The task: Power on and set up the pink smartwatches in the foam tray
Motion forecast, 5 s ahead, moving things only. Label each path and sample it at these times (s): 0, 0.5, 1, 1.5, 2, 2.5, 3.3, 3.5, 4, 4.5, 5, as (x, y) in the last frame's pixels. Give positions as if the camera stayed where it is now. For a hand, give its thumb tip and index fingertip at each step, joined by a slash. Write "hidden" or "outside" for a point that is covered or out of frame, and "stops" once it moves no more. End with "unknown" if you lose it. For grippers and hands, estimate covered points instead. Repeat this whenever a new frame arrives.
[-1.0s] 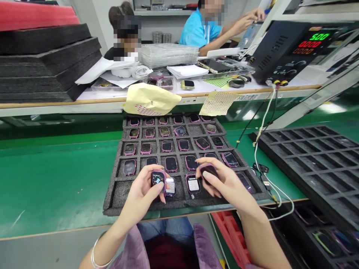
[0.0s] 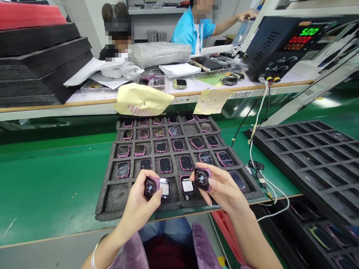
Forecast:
pink smartwatch: (150, 188) (150, 188) (149, 189) (148, 187) (147, 185) (163, 184) (165, 186) (163, 188) (160, 188) (135, 193) (116, 192)
pink smartwatch: (202, 179) (204, 182) (204, 181) (205, 181) (203, 180) (195, 178) (195, 182) (209, 181) (214, 182) stops
pink smartwatch: (237, 181) (237, 181) (237, 181) (237, 181) (237, 181) (237, 181) (237, 181) (237, 181) (236, 180) (243, 180) (222, 154)
left hand: (161, 188)/(158, 178) (159, 189)/(156, 180) (158, 189)/(155, 180) (159, 188)/(154, 179) (159, 185)/(153, 175) (160, 183)/(167, 170) (167, 186)/(170, 174) (167, 186)/(169, 175) (163, 185)/(166, 175) (143, 200)/(141, 178) (126, 164)/(121, 167)
right hand: (208, 179)/(197, 163) (210, 182)/(198, 166) (209, 183)/(197, 167) (209, 182)/(198, 166) (208, 180)/(197, 163) (197, 182)/(191, 157) (197, 185)/(191, 161) (204, 191)/(203, 163) (234, 178)/(231, 173) (237, 178)/(239, 174) (227, 150)/(219, 142)

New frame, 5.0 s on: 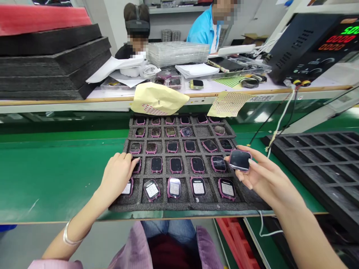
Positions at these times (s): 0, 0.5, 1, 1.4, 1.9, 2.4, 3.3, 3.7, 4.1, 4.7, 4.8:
pink smartwatch: (240, 160) (205, 138) (190, 136) (190, 138) (194, 139) (195, 139) (199, 139) (190, 137) (185, 137) (181, 140) (181, 140)
pink smartwatch: (135, 164) (146, 143) (152, 144) (154, 146) (153, 145) (152, 144) (151, 144) (162, 143) (163, 145) stops
left hand: (138, 162)/(133, 164) (150, 135)/(154, 139) (159, 148)/(159, 141) (159, 151)/(160, 142) (159, 150)/(160, 142) (158, 149)/(158, 141) (158, 147)/(156, 140) (164, 153)/(167, 137) (164, 153)/(169, 141) (168, 150)/(170, 144) (167, 149)/(169, 145)
right hand: (246, 156)/(237, 147) (210, 140)/(198, 131) (196, 141)/(187, 133) (196, 144)/(188, 136) (199, 145)/(190, 137) (200, 146)/(191, 137) (204, 146)/(194, 138) (192, 146)/(184, 137) (188, 148)/(179, 135) stops

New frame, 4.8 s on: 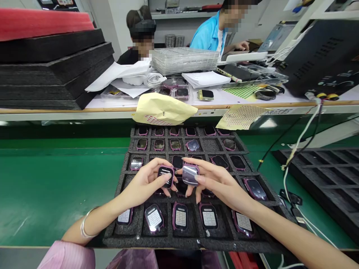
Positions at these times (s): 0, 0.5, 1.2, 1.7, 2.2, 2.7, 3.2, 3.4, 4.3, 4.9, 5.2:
pink smartwatch: (191, 175) (195, 173) (197, 177) (202, 178) (201, 179) (199, 179) (202, 181) (203, 183) (206, 183) (204, 182) (199, 181)
pink smartwatch: (165, 176) (165, 177) (134, 188) hidden hidden hidden (130, 185) stops
pink smartwatch: (160, 187) (160, 187) (160, 187) (161, 188) (160, 168) (159, 173) (159, 177) (159, 177) (158, 177) (164, 180) (167, 176)
left hand: (172, 175)/(174, 168) (172, 180)/(173, 166) (144, 194)/(142, 177) (167, 187)/(162, 182) (168, 167)/(171, 158) (169, 177)/(168, 157) (166, 182)/(170, 164) (166, 182)/(170, 164) (165, 180)/(170, 164) (176, 190)/(174, 168) (172, 182)/(176, 169)
right hand: (196, 177)/(183, 157) (198, 176)/(186, 156) (198, 178)/(187, 162) (204, 179)/(192, 162) (203, 179)/(190, 162) (203, 179)/(190, 162) (205, 183)/(191, 167) (206, 184)/(191, 167) (208, 184)/(193, 167) (208, 182)/(192, 164) (202, 182)/(189, 164)

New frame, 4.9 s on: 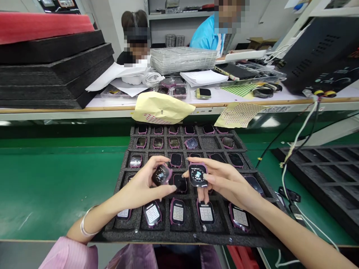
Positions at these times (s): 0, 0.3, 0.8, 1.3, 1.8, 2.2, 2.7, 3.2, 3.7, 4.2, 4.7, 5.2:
pink smartwatch: (198, 175) (195, 175) (198, 174) (197, 175) (263, 211) (277, 224) (271, 215) stops
pink smartwatch: (179, 183) (179, 183) (179, 183) (179, 183) (179, 183) (179, 183) (177, 182) (186, 163) (185, 177) (186, 176) (186, 178) (186, 179)
left hand: (173, 184)/(172, 164) (169, 177)/(174, 165) (166, 176)/(173, 161) (173, 180)/(170, 164) (170, 177)/(164, 168) (169, 180)/(164, 171) (162, 180)/(165, 168) (166, 178)/(167, 157) (165, 180)/(167, 166) (169, 184)/(171, 169) (170, 181)/(170, 158) (168, 180)/(170, 162)
right hand: (203, 176)/(189, 160) (198, 177)/(186, 160) (196, 174)/(188, 160) (196, 177)/(188, 157) (259, 220)/(248, 195) (286, 233)/(266, 203) (175, 187)/(174, 178) (186, 159)/(178, 148) (190, 175)/(176, 161) (192, 172)/(180, 160) unknown

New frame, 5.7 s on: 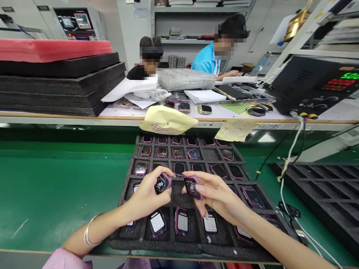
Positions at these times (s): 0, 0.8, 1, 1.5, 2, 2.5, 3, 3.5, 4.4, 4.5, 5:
pink smartwatch: (163, 183) (170, 180) (170, 180) (164, 185) (164, 184) (163, 182) (162, 183) (162, 182) (170, 180) (170, 180) (165, 181)
left hand: (170, 187)/(174, 176) (171, 185)/(178, 170) (172, 184)/(178, 170) (173, 191)/(172, 182) (170, 190)/(175, 178) (168, 188)/(174, 176) (167, 188)/(172, 175) (168, 188)/(171, 175) (173, 185)/(178, 168) (173, 185)/(178, 168) (175, 189)/(175, 173)

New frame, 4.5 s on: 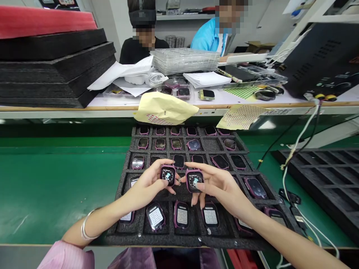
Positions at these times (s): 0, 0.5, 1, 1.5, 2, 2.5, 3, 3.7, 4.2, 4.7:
pink smartwatch: (168, 176) (163, 176) (162, 179) (162, 179) (161, 179) (161, 179) (157, 179) (168, 177) stops
pink smartwatch: (195, 180) (191, 180) (190, 185) (193, 186) (193, 186) (193, 187) (199, 189) (195, 178) (194, 179) (191, 177)
left hand: (171, 181)/(177, 162) (173, 185)/(173, 167) (169, 185)/(173, 172) (168, 185)/(174, 173) (167, 184)/(173, 172) (167, 184)/(173, 172) (164, 182)/(169, 170) (171, 181)/(178, 163) stops
right hand: (195, 181)/(185, 162) (195, 182)/(182, 165) (193, 186)/(178, 166) (194, 188)/(180, 172) (195, 188)/(182, 173) (195, 189)/(182, 173) (202, 192)/(187, 173) (195, 180)/(185, 161) (194, 179)/(185, 160) (195, 177)/(184, 159)

